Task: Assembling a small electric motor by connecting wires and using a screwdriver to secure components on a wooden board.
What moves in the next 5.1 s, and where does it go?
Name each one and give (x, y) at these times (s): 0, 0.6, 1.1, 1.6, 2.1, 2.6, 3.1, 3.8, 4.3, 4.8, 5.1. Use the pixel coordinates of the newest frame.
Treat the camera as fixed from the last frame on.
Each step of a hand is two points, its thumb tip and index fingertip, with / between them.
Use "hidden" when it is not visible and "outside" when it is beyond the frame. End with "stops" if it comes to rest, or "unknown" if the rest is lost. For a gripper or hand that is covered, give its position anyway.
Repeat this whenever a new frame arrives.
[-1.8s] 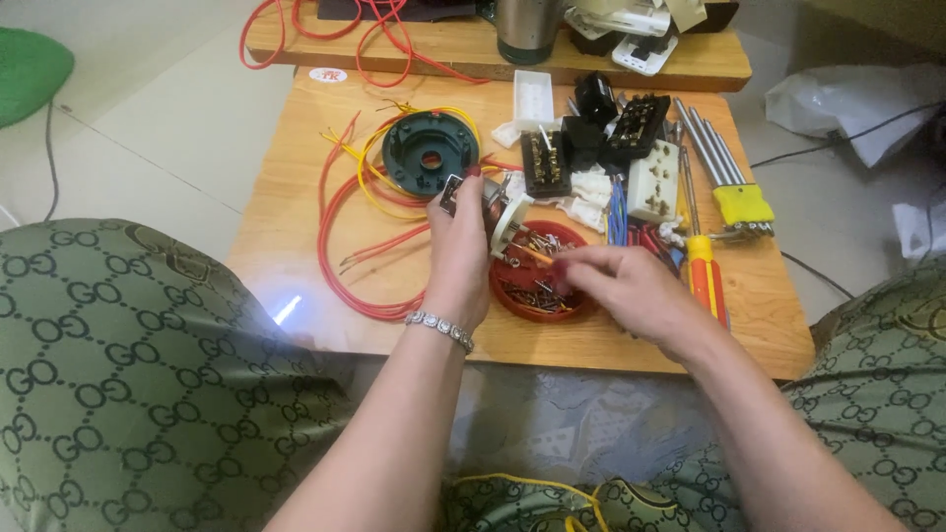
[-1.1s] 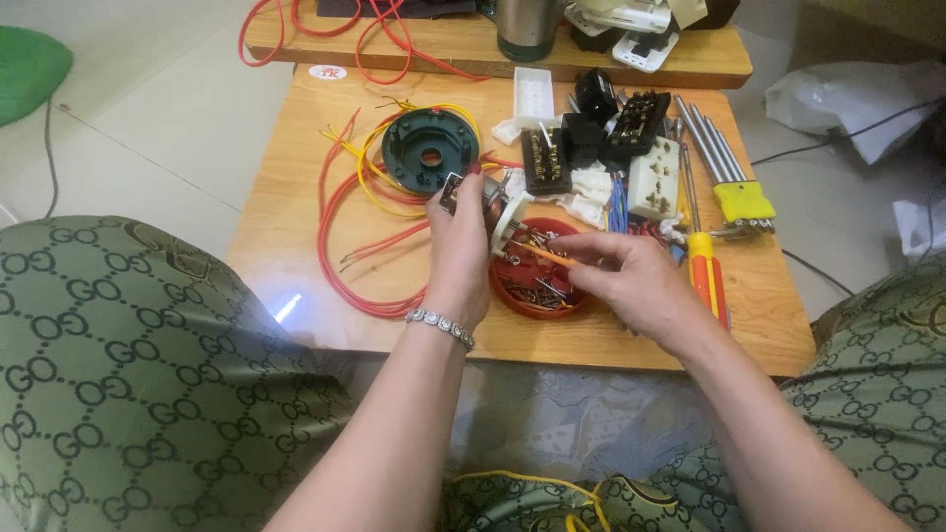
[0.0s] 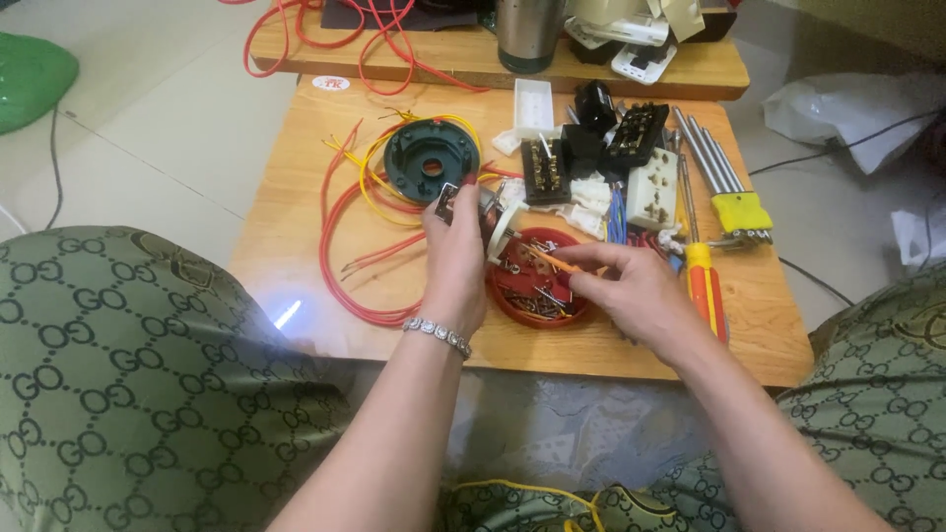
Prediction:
white plastic motor disc: (504, 232) (500, 211) (510, 217) (507, 211) (494, 218) (499, 216) (501, 213) (501, 215) (502, 215) (503, 218) (501, 223)
small orange screwdriver: (557, 263) (550, 247) (550, 251) (557, 243) (539, 262) (542, 259) (543, 258) (545, 257) (542, 262) stops
left hand: (477, 173)/(454, 191) (459, 165)/(461, 200) (472, 157)/(492, 175) (464, 164)/(481, 179) (462, 161)/(469, 174) (461, 160)/(464, 178) (468, 158)/(463, 179) (463, 160)/(459, 182) (470, 161)/(465, 182) (470, 169)/(457, 184) (475, 174)/(456, 187)
right hand: (576, 294)/(561, 264) (575, 267)/(560, 243) (572, 266)/(557, 242) (576, 259)/(561, 237) (562, 270)/(547, 252) (566, 269)/(554, 254) (563, 269)/(551, 249) (570, 270)/(558, 250) (566, 275)/(546, 270) (563, 277)/(546, 263) (561, 285)/(546, 263)

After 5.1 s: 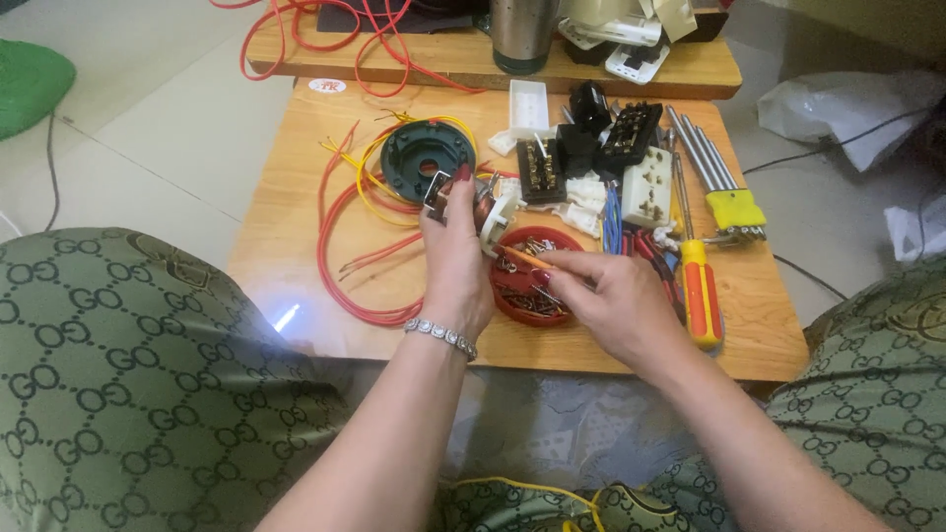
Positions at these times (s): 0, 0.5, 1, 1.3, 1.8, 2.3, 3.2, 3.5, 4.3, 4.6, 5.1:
small orange screwdriver: (537, 263) (546, 262) (546, 260) (545, 260) (545, 259) (553, 259) (541, 262) (549, 258) (549, 260) (561, 261) (564, 260)
left hand: (472, 174)/(452, 187) (464, 176)/(455, 190) (461, 178)/(455, 192) (460, 171)/(455, 187) (457, 168)/(457, 187) (459, 170)/(459, 187) (462, 174)/(462, 192) (483, 155)/(462, 184) (499, 174)/(462, 185) stops
right hand: (558, 284)/(543, 263) (568, 277)/(557, 256) (570, 274)/(555, 256) (575, 267)/(552, 253) (577, 264)/(558, 257) (571, 284)/(557, 260) (571, 275)/(557, 278) (568, 280)/(555, 264) (582, 270)/(565, 278) (569, 288)/(559, 256) (573, 285)/(558, 258)

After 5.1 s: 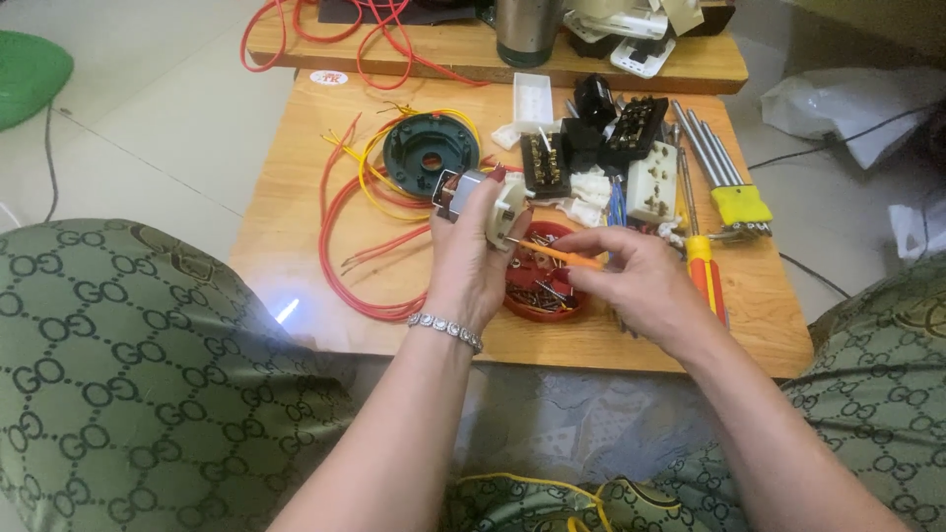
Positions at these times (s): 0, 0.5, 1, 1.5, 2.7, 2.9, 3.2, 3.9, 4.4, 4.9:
small electric motor: (467, 195) (466, 200) (466, 207) (469, 208) (446, 217) (444, 212) (411, 216) (457, 207) (428, 217) (475, 214)
white plastic motor disc: (507, 210) (513, 220) (521, 226) (529, 242) (559, 223) (545, 227) (488, 244) (473, 245) (461, 246) hidden
small orange screwdriver: (566, 257) (561, 258) (565, 259) (588, 244) (606, 206) (587, 203) (524, 220) (548, 234) (559, 246) (543, 244)
left hand: (503, 174)/(466, 184) (503, 180)/(465, 189) (498, 184)/(462, 190) (510, 186)/(457, 190) (416, 185)/(419, 206) (399, 183)/(424, 195) (360, 198)/(385, 201) (421, 150)/(452, 175) (415, 173)/(400, 193) (464, 175)/(453, 183)
right hand: (575, 282)/(560, 255) (579, 279)/(562, 251) (583, 283)/(566, 262) (596, 254)/(581, 250) (586, 227)/(586, 232) (570, 222)/(567, 235) (513, 246)/(508, 253) (569, 259)/(548, 229) (565, 267)/(557, 249) (564, 261)/(544, 242)

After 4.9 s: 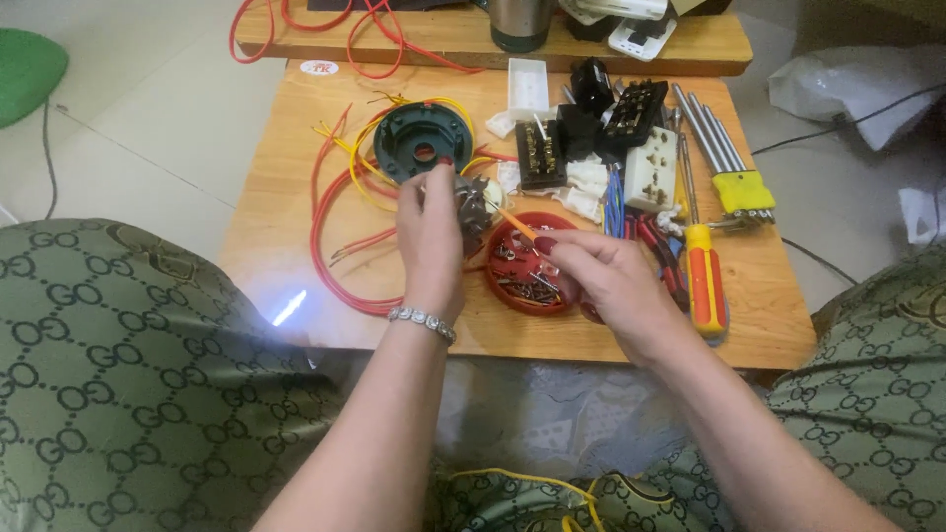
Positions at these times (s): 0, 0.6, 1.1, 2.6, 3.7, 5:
small electric motor: (464, 205) (466, 204) (473, 198) (489, 199) (483, 199) (479, 199)
small orange screwdriver: (532, 235) (531, 235) (548, 246) (561, 238) (560, 245) (581, 229)
left hand: (451, 165)/(443, 173) (453, 170)/(437, 175) (469, 164)/(448, 167) (506, 171)/(479, 168) (499, 175)/(475, 168) (494, 170)/(481, 165)
right hand: (553, 252)/(534, 233) (551, 252)/(531, 236) (549, 230)/(555, 275) (568, 263)/(554, 237) (576, 248)/(558, 245) (574, 255)/(560, 243)

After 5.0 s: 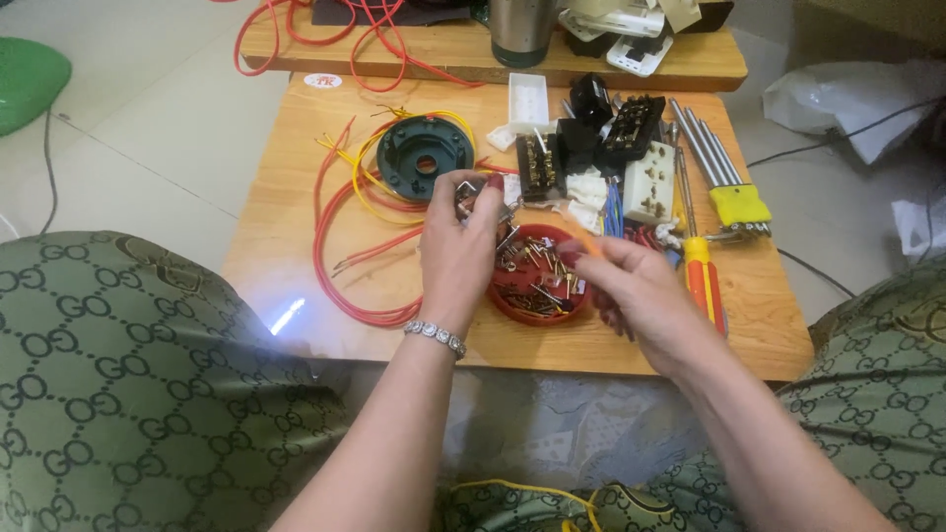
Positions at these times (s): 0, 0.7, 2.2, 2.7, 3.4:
small electric motor: (485, 211) (526, 220) (480, 210) stops
small orange screwdriver: (585, 241) (591, 227) (544, 242) (546, 242) (555, 251)
left hand: (500, 183)/(487, 177) (551, 202)/(532, 189) (472, 172)/(466, 174) (487, 172)/(476, 174) (495, 181)/(484, 176)
right hand: (578, 267)/(564, 254) (557, 242)/(558, 237) (560, 255)/(543, 232) (566, 260)/(549, 237) (554, 272)/(550, 240)

